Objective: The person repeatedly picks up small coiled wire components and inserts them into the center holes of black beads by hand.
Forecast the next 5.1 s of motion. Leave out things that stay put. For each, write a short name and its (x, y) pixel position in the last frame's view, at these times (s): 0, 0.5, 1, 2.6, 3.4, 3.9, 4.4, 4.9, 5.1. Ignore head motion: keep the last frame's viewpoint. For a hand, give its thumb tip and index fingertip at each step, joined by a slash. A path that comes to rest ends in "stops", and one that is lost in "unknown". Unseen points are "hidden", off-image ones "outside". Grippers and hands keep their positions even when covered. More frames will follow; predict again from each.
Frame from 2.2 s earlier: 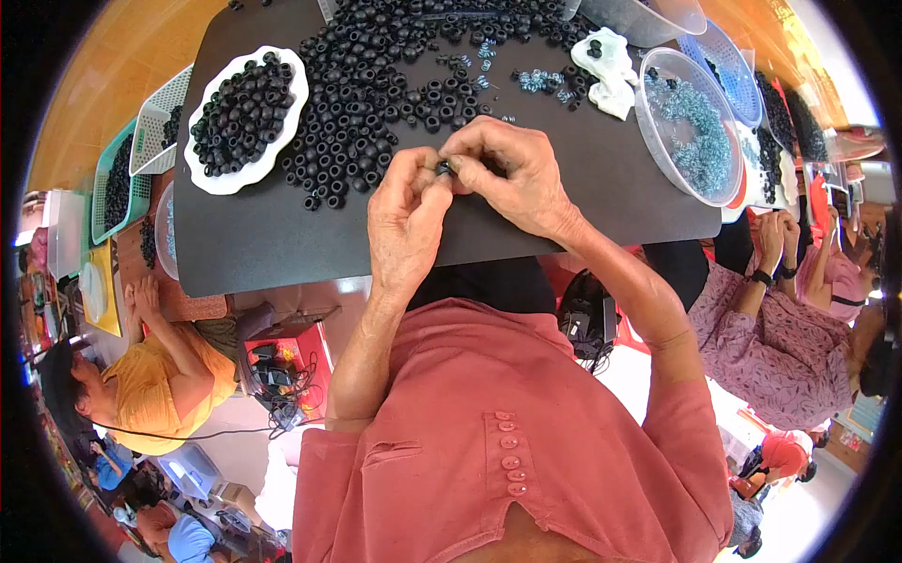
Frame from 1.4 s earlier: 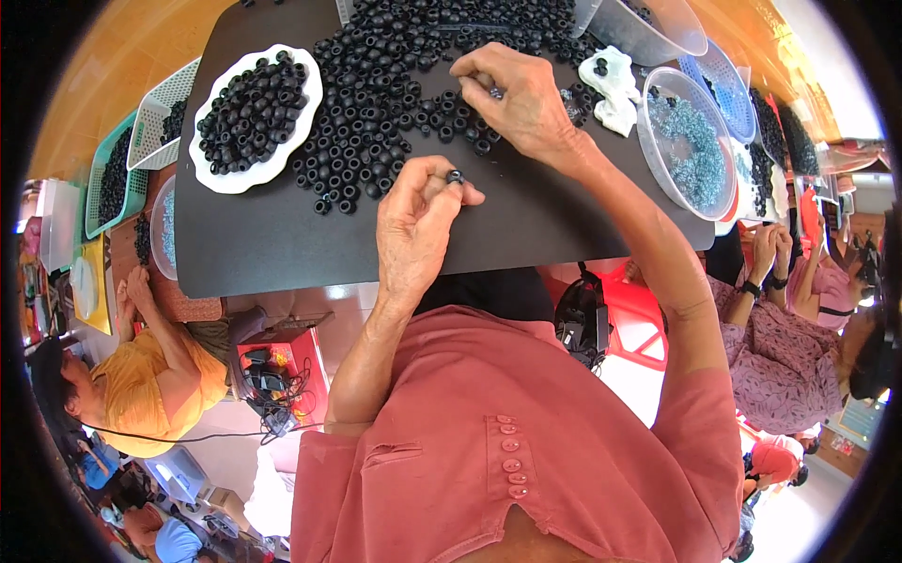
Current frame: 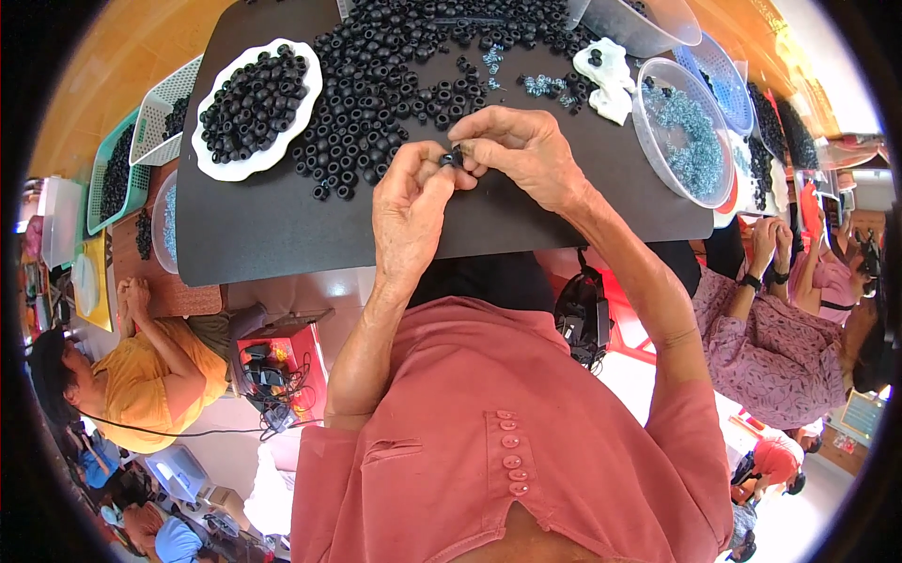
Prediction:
black bead: (448, 159) (448, 160) (449, 161) (451, 166) (450, 153) (459, 150) (470, 141) hidden hidden
left hand: (444, 168)/(451, 155) (446, 169)/(451, 155) (447, 167)/(456, 156) (443, 169)/(454, 162) (425, 150)/(450, 146) (414, 146)/(440, 140) (422, 149)/(444, 147) (434, 160)/(452, 163) (435, 161)/(452, 166)
right hand: (469, 145)/(454, 139) (469, 153)/(454, 145) (466, 155)/(450, 151) (454, 181)/(455, 153) (447, 171)/(443, 139) (450, 161)/(452, 143) (461, 154)/(461, 129) outside (550, 17)/(547, 4)

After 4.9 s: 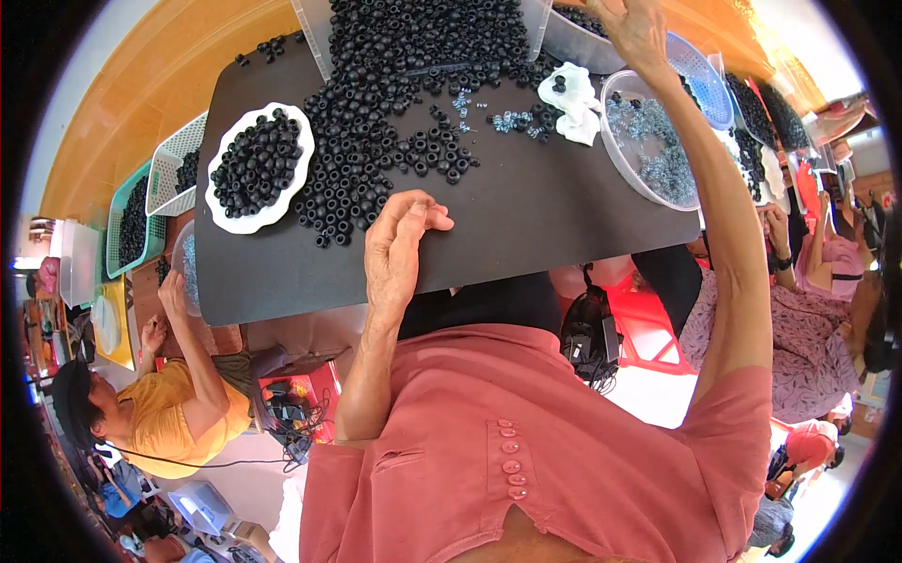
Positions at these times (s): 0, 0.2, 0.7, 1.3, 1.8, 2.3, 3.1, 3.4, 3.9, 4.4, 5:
black bead: hidden hidden hidden hidden (417, 93) (421, 195) (429, 206) stops
left hand: (415, 205)/(433, 205) (416, 207)/(433, 209) (425, 211)/(439, 210) (429, 212)/(441, 207) (427, 212)/(439, 205) (403, 197)/(420, 186) (427, 211)/(432, 196) (431, 213)/(436, 199) (428, 212)/(432, 201) (429, 209)/(432, 200) (435, 216)/(439, 204)
right hand: outside (506, 54)/(501, 42) (451, 82)/(445, 74) (430, 94)/(419, 80) (417, 101)/(409, 84) (428, 206)/(423, 185) (492, 88)/(488, 78) (483, 94)/(480, 82) (446, 195)/(445, 186) (439, 212)/(423, 205) (424, 135)/(417, 125)

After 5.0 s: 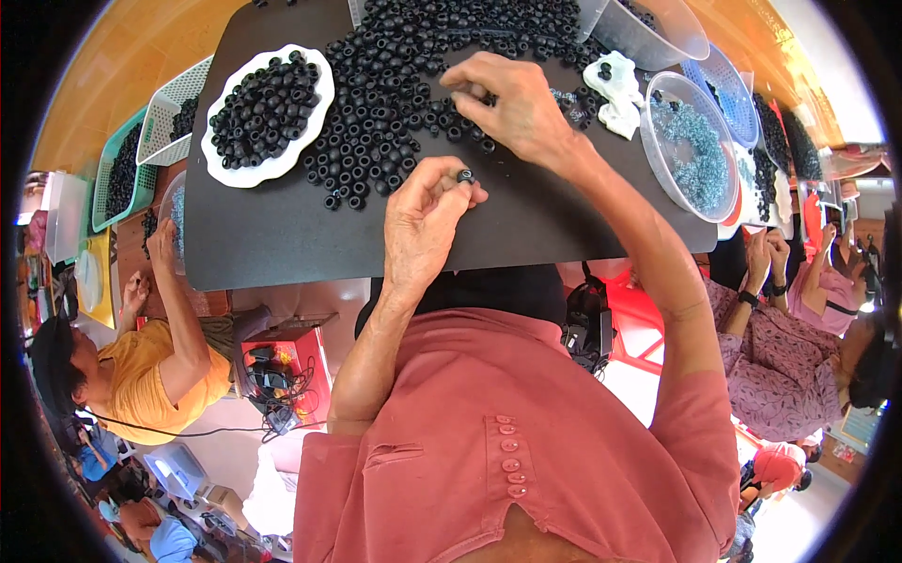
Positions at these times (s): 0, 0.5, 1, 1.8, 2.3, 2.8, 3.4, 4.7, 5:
right hand: (461, 98)/(455, 87) (450, 106)/(440, 95) (463, 135)/(452, 130) (474, 169)/(460, 163) (470, 171)/(459, 165) (476, 173)/(467, 167) (477, 175)/(468, 165) (470, 190)/(459, 166) (469, 190)/(459, 166)

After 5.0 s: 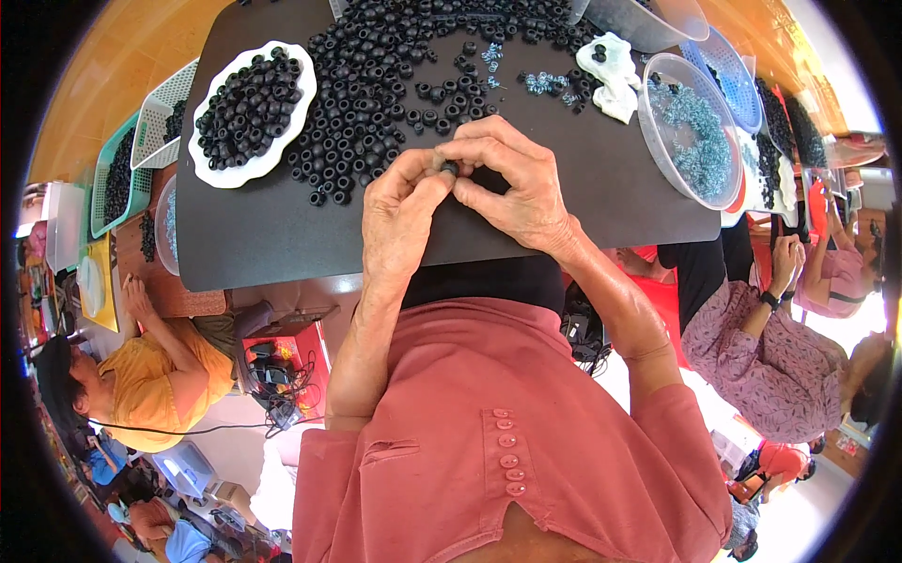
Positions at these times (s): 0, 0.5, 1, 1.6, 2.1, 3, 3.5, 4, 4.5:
black bead: hidden hidden hidden hidden hidden hidden (434, 90) (432, 146) (460, 171)
left hand: (444, 175)/(451, 164) (441, 172)/(452, 160) (434, 165)/(454, 161) (428, 162)/(451, 168) (425, 172)/(437, 193) (469, 189)/(471, 198) (483, 199)/(483, 203) (426, 168)/(430, 146) (449, 177)/(452, 160)
right hand: (458, 180)/(445, 155) (455, 180)/(446, 159) (455, 175)/(448, 145) (446, 176)/(440, 148) (454, 186)/(448, 155) (477, 68)/(469, 55) (443, 95)/(427, 79) (440, 157)/(436, 134) (471, 178)/(475, 171)

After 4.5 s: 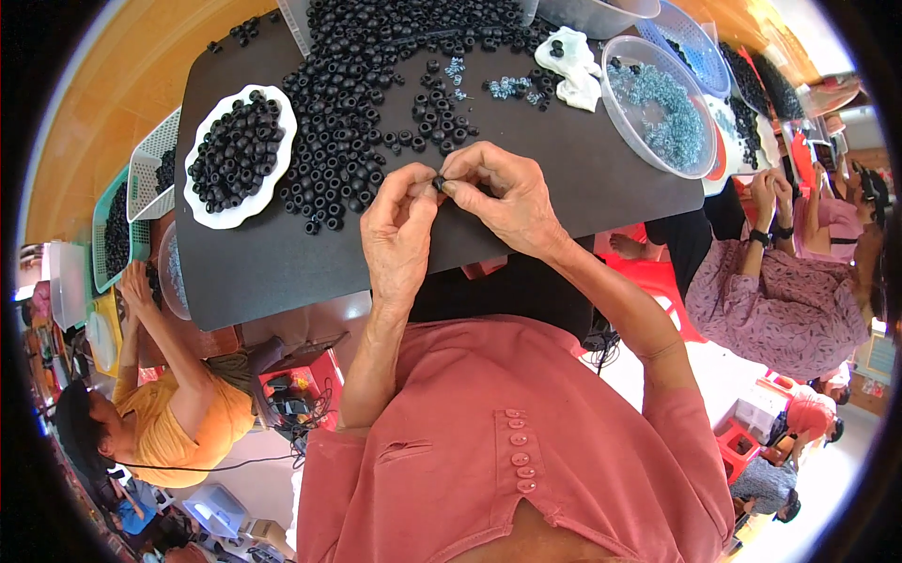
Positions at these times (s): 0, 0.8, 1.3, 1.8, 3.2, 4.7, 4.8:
small coiled wire component: hidden hidden hidden hidden hidden (452, 160) (436, 173)
right hand: (449, 189)/(452, 181) (447, 187)/(444, 178) (461, 187)/(460, 179) (461, 188)/(459, 180) (486, 101)/(482, 89) (465, 159)/(457, 152) (445, 170)/(437, 162)

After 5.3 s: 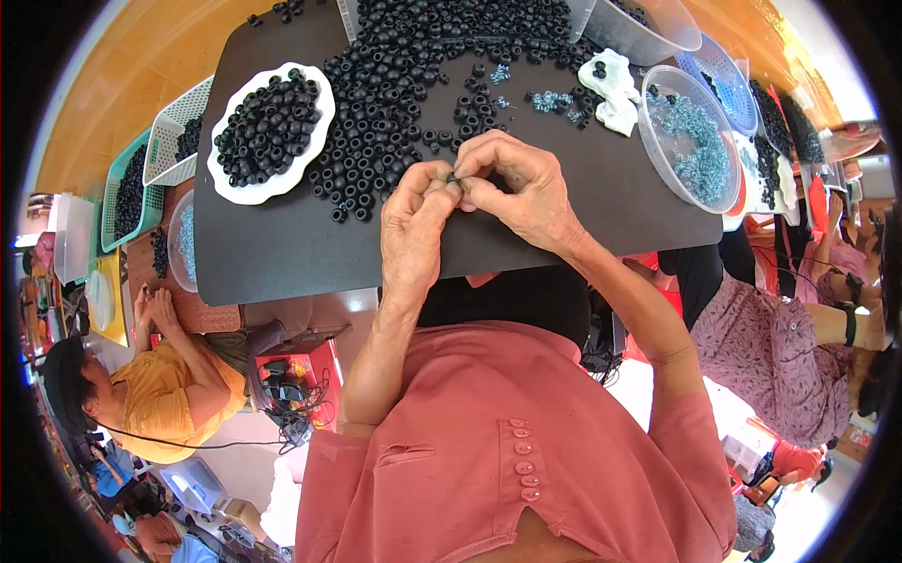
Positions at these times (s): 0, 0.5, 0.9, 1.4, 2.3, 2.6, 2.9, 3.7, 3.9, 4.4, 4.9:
small coiled wire component: hidden hidden hidden hidden hidden hidden hidden hidden (506, 143) (498, 161) (474, 177)
right hand: (469, 179)/(467, 176) (495, 150)/(490, 143) (501, 115)/(496, 104) (499, 112)/(497, 104) (524, 140)/(521, 133) (523, 136)/(518, 129) (520, 140)/(513, 133) (521, 152)/(516, 120) (515, 154)/(511, 127) (507, 162)/(500, 151) (487, 179)/(469, 171)

